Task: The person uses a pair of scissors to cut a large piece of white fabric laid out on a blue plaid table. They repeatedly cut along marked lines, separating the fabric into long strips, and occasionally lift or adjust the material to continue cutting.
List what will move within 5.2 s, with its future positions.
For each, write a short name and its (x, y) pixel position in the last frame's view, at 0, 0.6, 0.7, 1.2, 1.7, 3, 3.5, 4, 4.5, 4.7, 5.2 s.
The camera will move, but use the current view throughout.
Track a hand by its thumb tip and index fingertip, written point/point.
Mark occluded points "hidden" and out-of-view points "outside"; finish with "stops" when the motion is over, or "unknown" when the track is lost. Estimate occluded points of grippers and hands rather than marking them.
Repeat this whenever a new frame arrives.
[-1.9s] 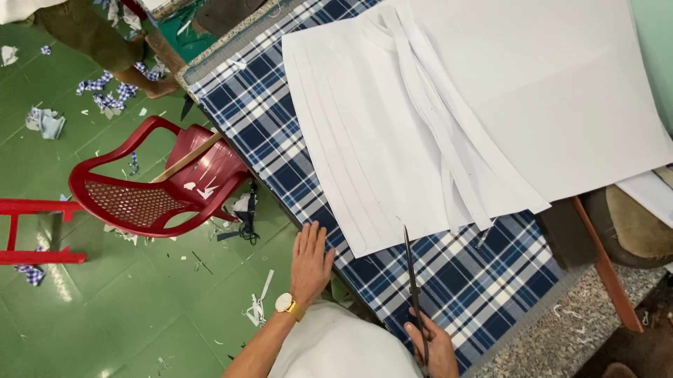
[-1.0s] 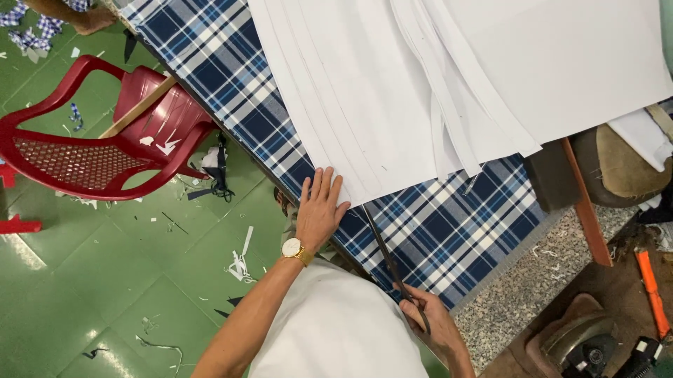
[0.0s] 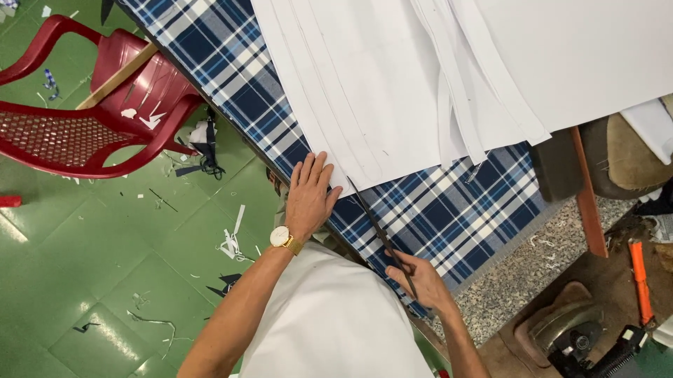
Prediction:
large black tailor scissors: (383, 235) (385, 236) (383, 234) (383, 234) (382, 235) (374, 225) (371, 223) (367, 215) stops
left hand: (341, 187)/(331, 167) (340, 187)/(330, 166) (340, 186)/(330, 166) (341, 186)/(331, 166) (341, 186)/(331, 166) (333, 184)/(329, 175) (334, 184)/(329, 174) (334, 184)/(330, 174) (334, 184)/(330, 174) (324, 168)/(323, 162) (314, 145)/(310, 136)
right hand: (388, 270)/(386, 253) (389, 272)/(388, 253) (388, 270)/(388, 252) (384, 266)/(389, 251) (382, 263)/(385, 250) (373, 252)/(382, 244) (373, 253)/(380, 242) (368, 241)/(372, 233) stops

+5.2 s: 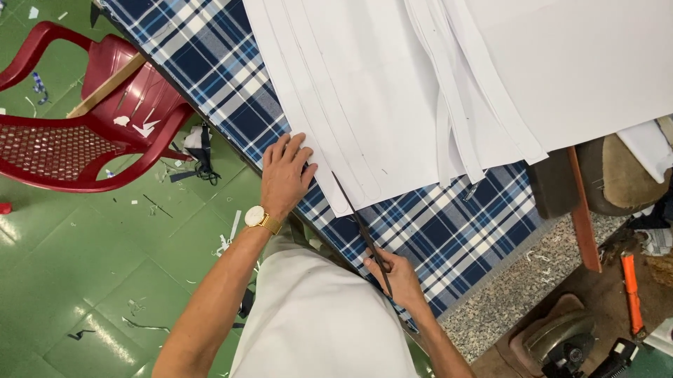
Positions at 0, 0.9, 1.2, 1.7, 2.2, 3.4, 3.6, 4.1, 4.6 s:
large black tailor scissors: (364, 232) (357, 221) (355, 220) (356, 220) (351, 208) (342, 192) (341, 189) (340, 185) (333, 173)
left hand: (314, 164)/(310, 155) (314, 164)/(310, 154) (314, 164)/(310, 154) (314, 163)/(307, 156) (315, 163)/(307, 156) (297, 133)/(292, 126) stops
right hand: (365, 259)/(369, 251) (358, 248)/(360, 240) (355, 249)/(358, 242) (356, 248)/(354, 240) (351, 237)/(352, 230) (339, 223)/(346, 217) (339, 219)/(347, 214) (336, 213)/(345, 209) (329, 202)/(339, 197)

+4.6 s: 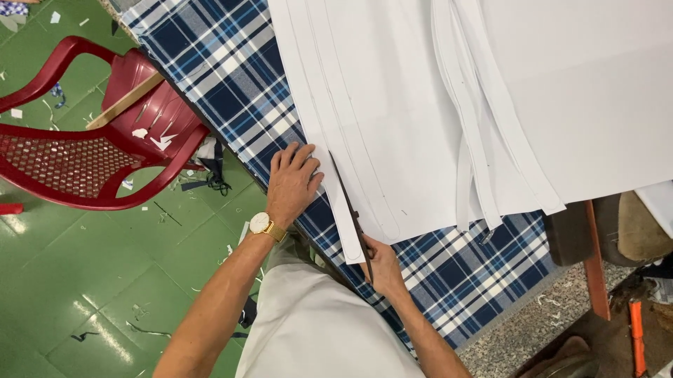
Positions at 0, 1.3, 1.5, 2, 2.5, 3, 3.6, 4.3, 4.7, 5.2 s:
large black tailor scissors: (354, 215) (349, 203) (349, 204) (343, 190) (343, 189) (335, 171) (336, 172) stops
left hand: (321, 173)/(317, 167) (309, 125)/(305, 114) (308, 122)/(303, 109) (308, 123)/(304, 108) (308, 123)/(303, 109) (309, 123)/(300, 112) (302, 91)/(292, 59) (308, 92)/(297, 53) (303, 88)/(297, 55) (303, 91)/(292, 60)
right hand: (351, 245)/(358, 237) (345, 234)/(347, 229) (345, 237)/(345, 224) (334, 221)/(346, 213) (338, 220)/(342, 213) (328, 195)/(327, 201) (329, 201)/(325, 200) (332, 210)/(334, 195) stops

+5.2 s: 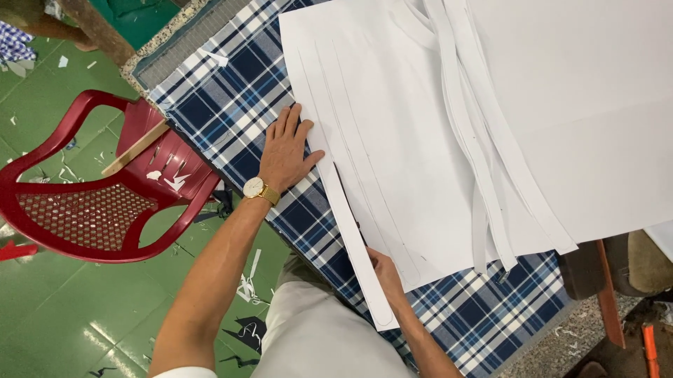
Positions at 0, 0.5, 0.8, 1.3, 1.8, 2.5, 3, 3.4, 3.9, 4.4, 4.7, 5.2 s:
large black tailor scissors: (359, 226) (358, 224) (353, 217) (351, 211) (348, 202) (344, 192) (342, 187) (341, 187) (335, 172) (335, 170) (328, 155) (326, 152)
long white fabric strip: (338, 201) (338, 201) (338, 201) (338, 201) (338, 201) (338, 201) (333, 207) (332, 207) (321, 187) stops
left hand: (324, 152)/(311, 123) (325, 152)/(311, 126) (325, 152)/(312, 126) (325, 152)/(312, 126) (325, 151)/(311, 127) (319, 145)/(311, 126) (311, 134)/(310, 125) (311, 130)/(306, 107) (311, 131)/(304, 106) (311, 131)/(301, 107) stops
right hand: (354, 260)/(357, 246) (355, 259)/(355, 248) (346, 253)/(352, 244) (345, 244)/(349, 235) (341, 228)/(344, 225) (337, 217)/(341, 215) (335, 213)/(340, 208) (337, 212)/(340, 211) (326, 195)/(328, 199) (327, 193)/(326, 200) (320, 179)/(318, 186) (318, 170)/(315, 186)

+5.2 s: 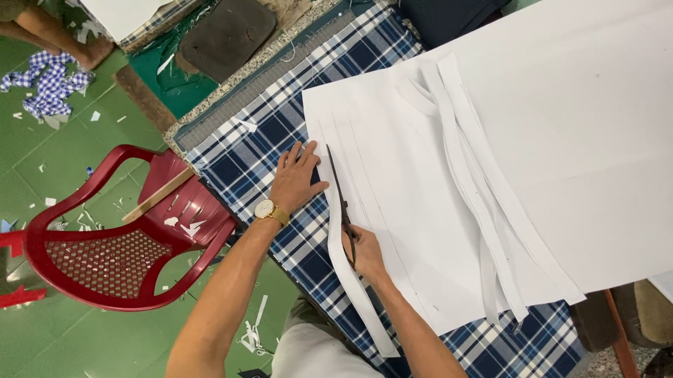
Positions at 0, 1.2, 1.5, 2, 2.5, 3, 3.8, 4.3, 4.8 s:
large black tailor scissors: (344, 206) (334, 174) (336, 174) (355, 142) (361, 120) (360, 120) (533, 361) (514, 375) outside
long white fabric strip: (335, 248) (335, 248) (335, 248) (335, 248) (335, 248) (335, 248) (359, 245) (351, 240) (482, 245)
left hand: (330, 186)/(317, 166) (329, 185)/(318, 166) (329, 184)/(317, 166) (327, 180)/(317, 164) (327, 181)/(319, 163) (330, 181)/(320, 162) (373, 269)/(384, 247) (366, 269)/(373, 261) (476, 236)/(478, 240)
right hand: (337, 223)/(334, 237) (323, 195)/(328, 202) (331, 190)/(331, 208) (361, 153)/(373, 170) (378, 133)/(390, 128) (368, 149)/(385, 128) outside outside outside

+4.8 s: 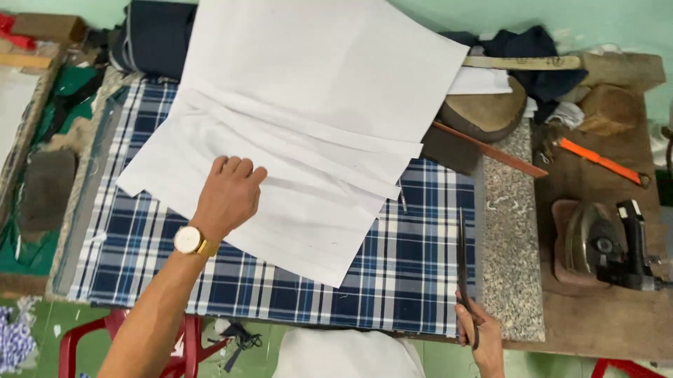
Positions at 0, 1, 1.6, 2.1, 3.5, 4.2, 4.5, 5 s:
large black tailor scissors: (462, 275) (424, 267) (386, 261) (379, 265) (360, 270) (420, 297) (419, 305) (400, 297)
long white fabric strip: (284, 178) (311, 113) stops
left hand: (250, 179)/(256, 180) (306, 263)/(298, 241) (346, 264)/(324, 244) (342, 279)/(323, 255) (229, 216)/(205, 202) (327, 285)/(303, 275) (330, 288)/(308, 278) (328, 289)/(309, 276)
right hand: (458, 304)/(456, 294) (419, 297)/(421, 281) (402, 290)/(396, 274) (397, 293)/(393, 280) (372, 301)/(373, 280) (450, 324)/(434, 311) (446, 327)/(434, 314) (428, 322)/(422, 303)

